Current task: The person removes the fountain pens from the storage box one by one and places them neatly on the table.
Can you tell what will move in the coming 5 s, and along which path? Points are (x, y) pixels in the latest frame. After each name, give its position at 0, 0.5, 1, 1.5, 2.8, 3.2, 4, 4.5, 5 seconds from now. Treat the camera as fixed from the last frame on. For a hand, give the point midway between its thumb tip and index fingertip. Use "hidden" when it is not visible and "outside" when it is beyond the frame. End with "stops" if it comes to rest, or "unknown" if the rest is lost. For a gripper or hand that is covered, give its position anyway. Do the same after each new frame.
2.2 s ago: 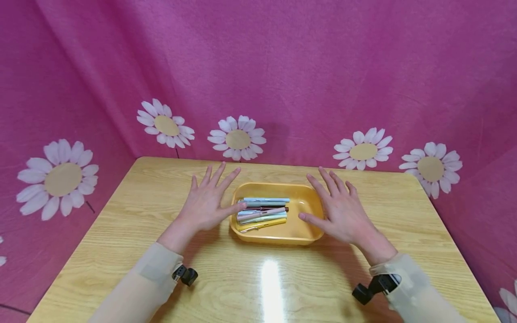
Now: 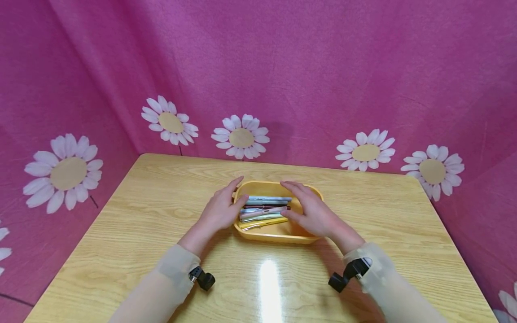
gray-green fountain pen: (265, 202) (265, 202) (265, 202) (265, 202) (262, 205) (265, 201) (270, 199) (288, 195) (311, 193)
right hand: (283, 195) (279, 196) (273, 197) (269, 199) (267, 201) (268, 200) (273, 198) (290, 196) (313, 194)

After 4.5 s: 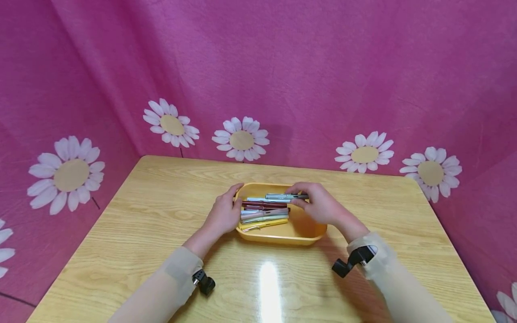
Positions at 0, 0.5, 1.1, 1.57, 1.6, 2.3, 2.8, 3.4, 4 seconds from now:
gray-green fountain pen: (288, 196) (311, 194) (331, 196) (345, 196) (347, 196) (357, 204) (357, 209) stops
right hand: (290, 197) (313, 196) (329, 197) (341, 197) (342, 197) (353, 204) stops

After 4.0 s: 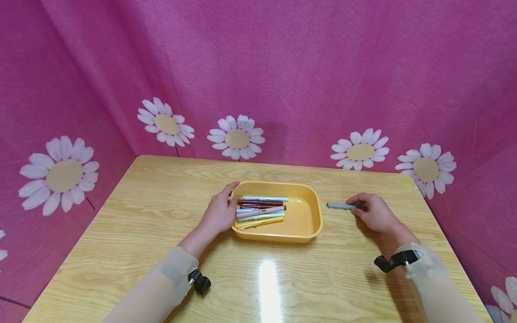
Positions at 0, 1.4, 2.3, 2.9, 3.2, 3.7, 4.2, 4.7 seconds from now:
right hand: (348, 204) (309, 190) (282, 198) (272, 201) (268, 204) (263, 208) (264, 208) (268, 206)

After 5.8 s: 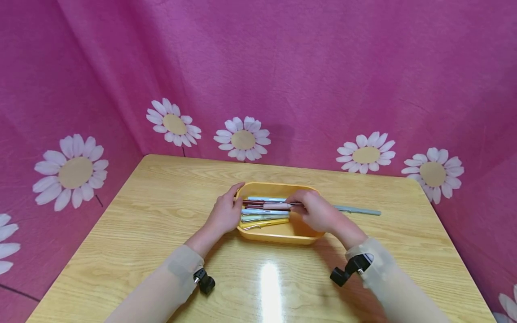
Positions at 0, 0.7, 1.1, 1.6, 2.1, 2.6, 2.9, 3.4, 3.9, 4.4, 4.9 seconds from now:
pink fountain pen: (285, 206) (309, 204) (324, 202) (341, 203) (352, 208) (356, 215) stops
right hand: (291, 205) (315, 204) (327, 202) (342, 205) (353, 208) (359, 215) stops

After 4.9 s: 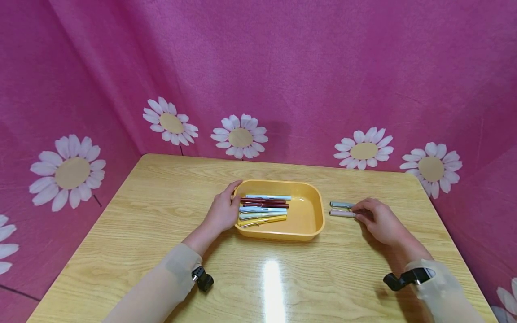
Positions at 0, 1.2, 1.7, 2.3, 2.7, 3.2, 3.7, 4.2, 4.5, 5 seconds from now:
right hand: (353, 211) (314, 198) (291, 199) (279, 198) (275, 199) (275, 199) (275, 200) (275, 202) (275, 203) (279, 199)

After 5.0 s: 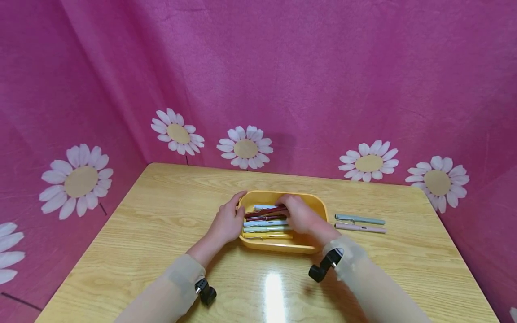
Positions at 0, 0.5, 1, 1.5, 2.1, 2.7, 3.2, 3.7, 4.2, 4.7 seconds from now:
light blue fountain pen: (271, 207) (279, 204) (281, 204) (285, 205) (298, 206) (323, 208) (348, 212) (362, 222) (363, 232) (364, 236)
right hand: (284, 209) (288, 203) (289, 203) (294, 204) (306, 206) (330, 210) (352, 212) (365, 221) (366, 229) (365, 234)

